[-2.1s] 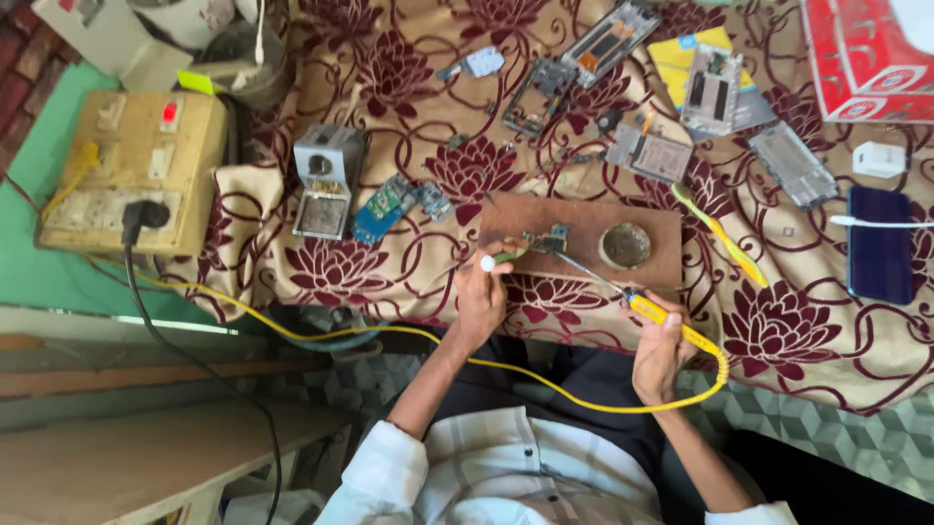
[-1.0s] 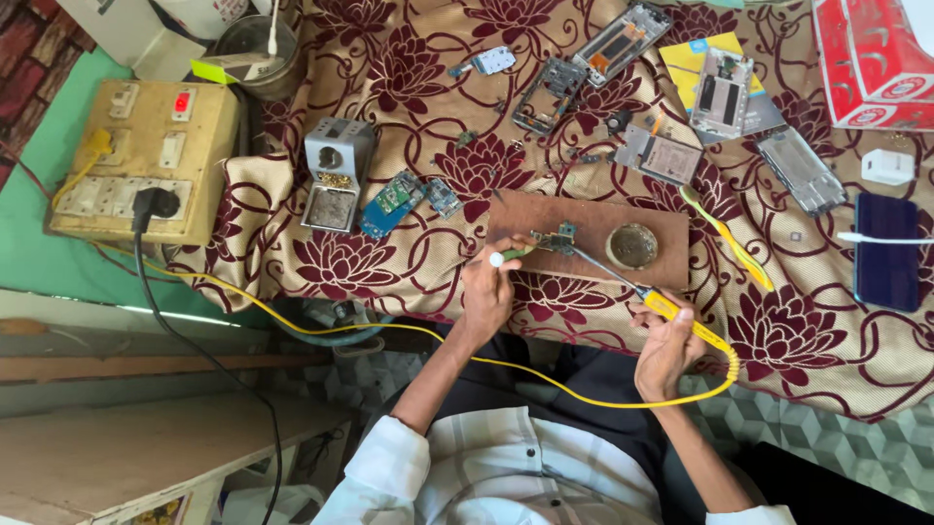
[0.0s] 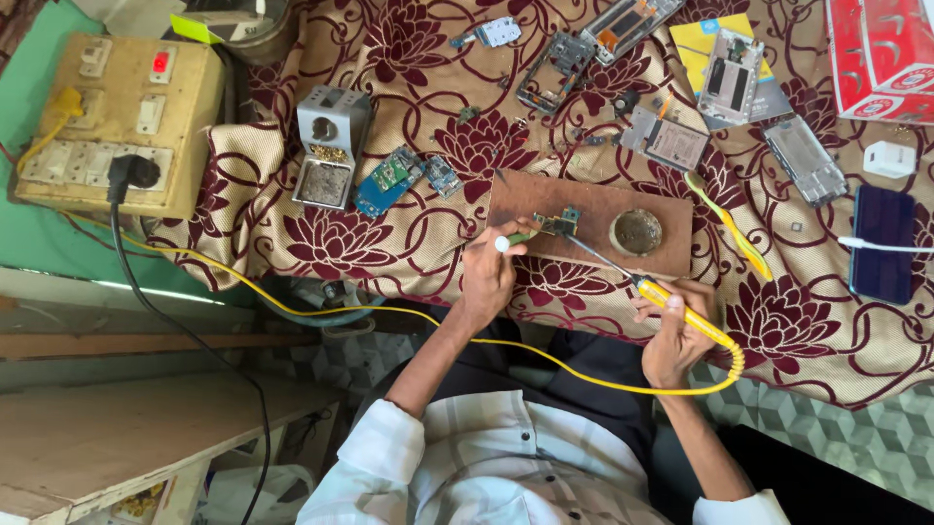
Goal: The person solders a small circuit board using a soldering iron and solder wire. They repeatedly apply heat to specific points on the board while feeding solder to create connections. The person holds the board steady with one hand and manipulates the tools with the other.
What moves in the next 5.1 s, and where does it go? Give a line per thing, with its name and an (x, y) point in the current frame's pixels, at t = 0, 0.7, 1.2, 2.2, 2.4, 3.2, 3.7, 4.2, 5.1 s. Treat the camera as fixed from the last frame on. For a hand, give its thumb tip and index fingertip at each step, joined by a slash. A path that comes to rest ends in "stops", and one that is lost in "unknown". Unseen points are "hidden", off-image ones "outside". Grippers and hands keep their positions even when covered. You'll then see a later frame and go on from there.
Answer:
yellow soldering iron: (652, 292) (646, 251) (655, 222) (739, 266) (734, 259) (696, 285) (646, 306) (647, 294) (650, 301)
green screwdriver with white cap: (520, 236) (526, 237) (525, 239) (518, 235) (515, 235) (519, 243) (496, 212) (499, 234) (510, 224)
left hand: (510, 240)/(522, 228) (517, 245)/(527, 226) (512, 246)/(527, 226) (510, 237)/(522, 228) (508, 236)/(520, 227) (507, 239)/(520, 229) (493, 218)/(508, 207) (491, 232)/(505, 223) (493, 234)/(511, 218)
right hand: (676, 298)/(661, 287) (665, 243)/(662, 254) (647, 208)/(666, 245) (773, 253)/(754, 268) (763, 246)/(746, 264) (715, 313)/(711, 281) (659, 324)/(657, 301) (658, 305)/(657, 284) (660, 317)/(657, 293)

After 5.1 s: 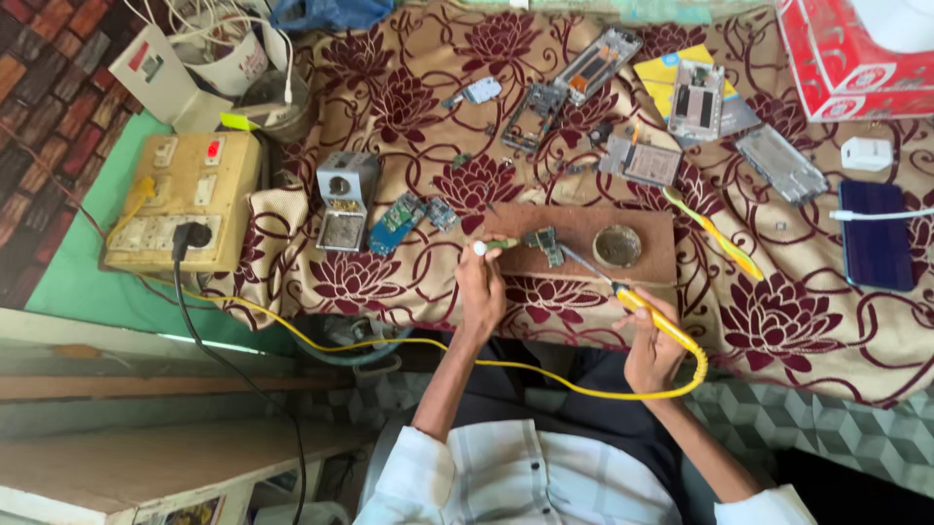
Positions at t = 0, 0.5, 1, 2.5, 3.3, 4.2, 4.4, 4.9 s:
yellow soldering iron: (632, 300) (628, 294) (638, 305) (623, 288) (603, 209) (610, 213) (617, 216) (665, 254)
left hand: (486, 255)/(499, 240) (492, 253)/(505, 244) (494, 254)/(504, 242) (499, 272)/(517, 246) (502, 267)/(516, 246) stops
right hand: (642, 313)/(639, 292) (639, 306)/(636, 287) (652, 322)/(653, 298) (633, 297)/(631, 281) (597, 198)/(609, 217) (588, 208)/(604, 227) (596, 210)/(611, 231) (677, 248)/(673, 257)

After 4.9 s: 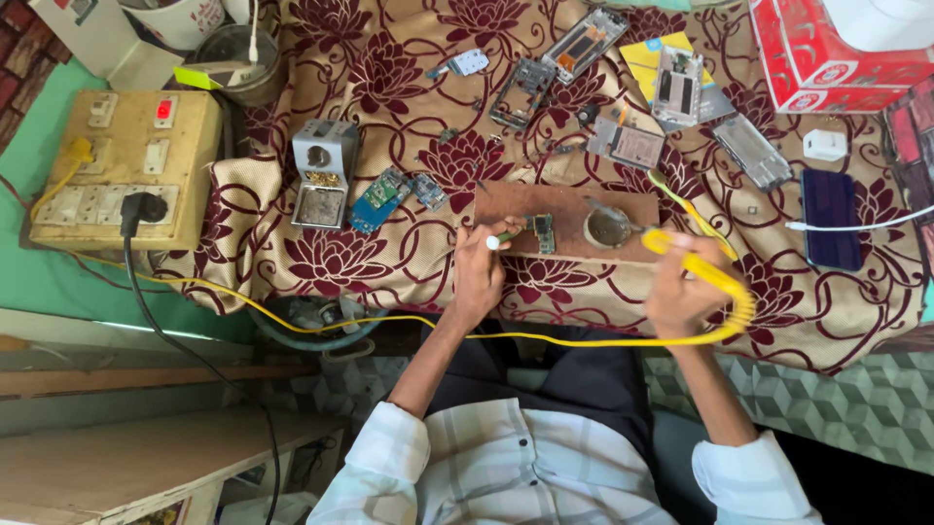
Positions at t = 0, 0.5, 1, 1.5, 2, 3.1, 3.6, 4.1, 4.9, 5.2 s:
yellow soldering iron: (664, 244) (699, 257) (677, 249) (630, 284) (625, 290) stops
right hand: (678, 238)/(671, 246) (720, 247)/(708, 261) (699, 246)/(693, 256) (631, 302)/(643, 278) (643, 304)/(630, 279) (648, 296)/(630, 279) (651, 294)/(630, 280) (652, 293)/(630, 281) (656, 291)/(638, 282) (648, 292)/(631, 285)

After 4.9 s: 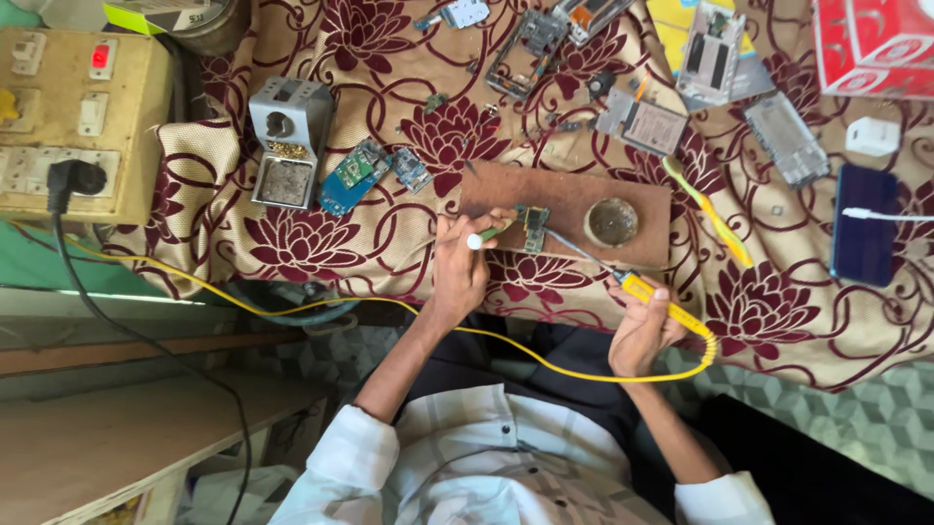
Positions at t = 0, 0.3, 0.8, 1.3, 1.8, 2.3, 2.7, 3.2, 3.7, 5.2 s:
yellow soldering iron: (636, 286) (633, 289) (633, 279) (627, 251) (622, 256) (611, 260) (605, 250) (608, 254) (609, 259) (733, 260)
green screwdriver with white cap: (489, 233) (485, 238) (489, 231) (487, 224) (479, 238) (465, 262) (465, 262) (488, 239) (498, 222) (481, 208)
left hand: (479, 242)/(497, 220) (475, 244)/(491, 224) (478, 245)/(497, 224) (462, 222)/(493, 209) (488, 270)/(511, 220) outside/(497, 453) (496, 300)/(477, 251) (451, 259)/(467, 239) (479, 192)/(491, 191) (463, 187)/(476, 180)
right hand: (665, 292)/(645, 278) (656, 293)/(637, 282) (654, 280)/(638, 270) (648, 246)/(637, 247) (636, 251)/(630, 256) (622, 249)/(623, 261) (616, 243)/(619, 262) (613, 245)/(619, 263) (611, 244)/(617, 265) (768, 254)/(730, 264)

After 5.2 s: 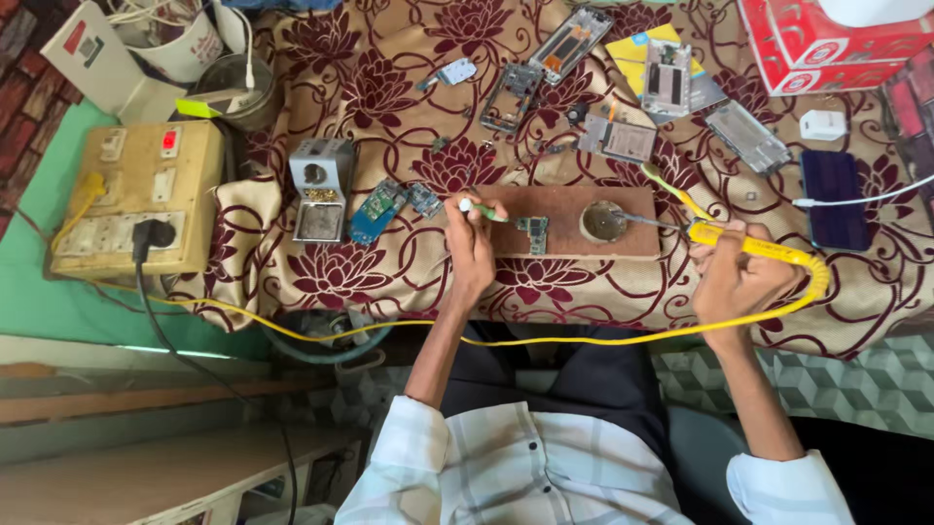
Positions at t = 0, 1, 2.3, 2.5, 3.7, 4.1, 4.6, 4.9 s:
yellow soldering iron: (708, 235) (682, 241) (649, 297) (655, 298) (651, 295) (646, 287) (632, 283) (634, 283)
green screwdriver with white cap: (486, 211) (483, 211) (519, 207) (513, 196) (492, 217) (492, 221) (484, 222) (484, 223)
small green circuit board: (536, 233) (536, 233) (546, 209) (543, 214) (539, 230) stops
left hand: (472, 205)/(482, 200) (468, 206)/(482, 205) (495, 213)/(507, 203) (488, 209)/(501, 191) (470, 217)/(481, 212) (475, 222)/(482, 223) stops
right hand: (734, 223)/(707, 240) (704, 234)/(686, 233) (674, 313)/(660, 286) (675, 314)/(662, 288) (667, 312)/(661, 285) (668, 302)/(654, 279) (661, 290)/(641, 272) (662, 290)/(639, 275)

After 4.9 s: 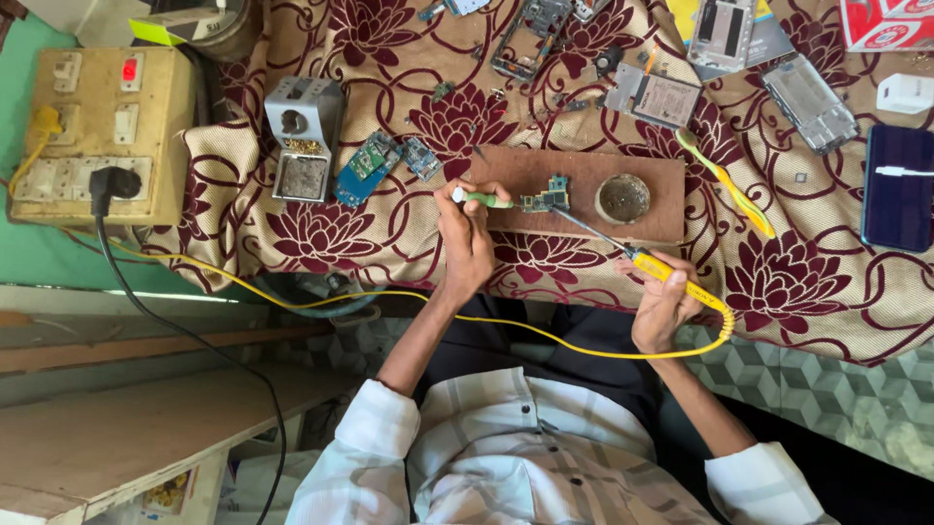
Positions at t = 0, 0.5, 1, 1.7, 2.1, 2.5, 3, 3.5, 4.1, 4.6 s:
yellow soldering iron: (648, 264) (642, 265) (635, 234) (632, 195) (725, 234) (723, 216) (662, 266) (654, 265) (658, 268) (647, 268)
right hand: (679, 276)/(654, 255) (666, 270)/(652, 257) (654, 222)/(646, 221) (628, 179)/(647, 211) (752, 229)/(739, 251) (744, 213)/(727, 227) (694, 274)/(673, 253) (685, 276)/(660, 253) (687, 278)/(666, 258) (665, 273)/(659, 257)

